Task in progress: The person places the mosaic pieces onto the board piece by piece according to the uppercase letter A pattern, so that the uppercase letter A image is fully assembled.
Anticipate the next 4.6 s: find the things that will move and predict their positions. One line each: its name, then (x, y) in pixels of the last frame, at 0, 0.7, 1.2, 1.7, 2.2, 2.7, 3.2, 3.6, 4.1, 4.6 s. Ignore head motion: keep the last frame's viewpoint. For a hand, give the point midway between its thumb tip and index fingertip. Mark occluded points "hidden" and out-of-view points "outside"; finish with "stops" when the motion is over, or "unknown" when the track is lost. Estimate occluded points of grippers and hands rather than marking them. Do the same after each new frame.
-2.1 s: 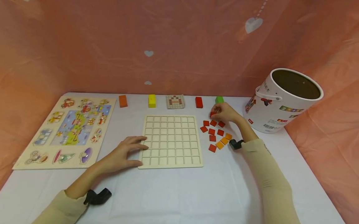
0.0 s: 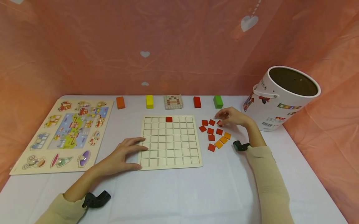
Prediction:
red square mosaic tile: (220, 123) (218, 121) (174, 116) (162, 125) stops
red square mosaic tile: (212, 123) (212, 123) (212, 123) (212, 123) (212, 123) (212, 123) (212, 123) (212, 122) (206, 119) (179, 124)
right hand: (214, 121) (213, 120) (172, 115) (158, 122) (159, 123) (188, 115) (206, 120) (207, 122) (203, 119) (176, 123)

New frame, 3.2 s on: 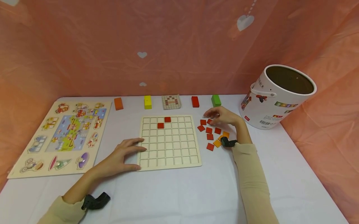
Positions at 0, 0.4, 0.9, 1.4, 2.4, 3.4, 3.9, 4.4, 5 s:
red square mosaic tile: (210, 121) (210, 122) (204, 118) (177, 124) stops
red square mosaic tile: (203, 122) (203, 122) (203, 122) hidden hidden (203, 122) (182, 118) (153, 129) (153, 132)
right hand: (204, 120) (205, 121) (201, 119) (174, 123) (174, 122) (201, 122) (178, 117) (150, 128) (149, 132)

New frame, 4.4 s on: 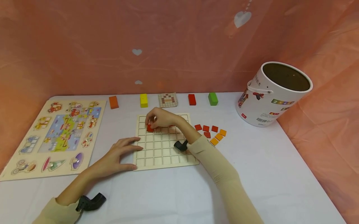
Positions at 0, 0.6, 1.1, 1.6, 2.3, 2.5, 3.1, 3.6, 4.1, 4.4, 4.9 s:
red square mosaic tile: (198, 127) (198, 127) (198, 127) (198, 127) (199, 128) (199, 128) (157, 129) (149, 137) stops
right hand: (147, 127) (146, 131) (156, 125) (191, 124) (194, 128) (193, 127) (154, 128) (146, 135) (147, 144) (149, 150) (194, 127)

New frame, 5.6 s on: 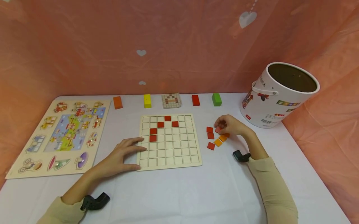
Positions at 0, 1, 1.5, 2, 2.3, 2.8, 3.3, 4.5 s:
red square mosaic tile: (218, 129) (155, 145) stops
red square mosaic tile: (210, 129) (210, 129) (210, 129) (210, 129) (210, 129) (210, 129) (200, 125) (183, 130)
right hand: (214, 130) (151, 143) (155, 151) unknown

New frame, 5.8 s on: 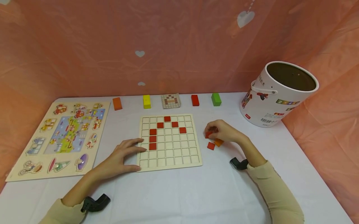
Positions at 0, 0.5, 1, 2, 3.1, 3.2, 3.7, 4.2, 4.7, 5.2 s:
red square mosaic tile: (209, 134) (184, 134) stops
red square mosaic tile: (211, 146) (211, 146) (211, 146) hidden (209, 149) (208, 150) (208, 152) (195, 145) (185, 142) (185, 144)
right hand: (203, 136) (182, 133) (181, 134) (188, 147) (207, 150) (207, 151) (204, 155) (192, 145) (181, 141) (182, 142)

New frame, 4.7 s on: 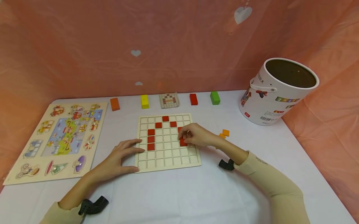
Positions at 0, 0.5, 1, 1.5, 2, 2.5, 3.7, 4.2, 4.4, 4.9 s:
orange square mosaic tile: (226, 133) (226, 133) (226, 133) (226, 133) (216, 128) (168, 132) (159, 139) stops
right hand: (180, 141) (180, 142) (209, 131) (222, 133) (211, 129) (164, 130) (171, 131) (210, 134) (218, 137) (220, 139)

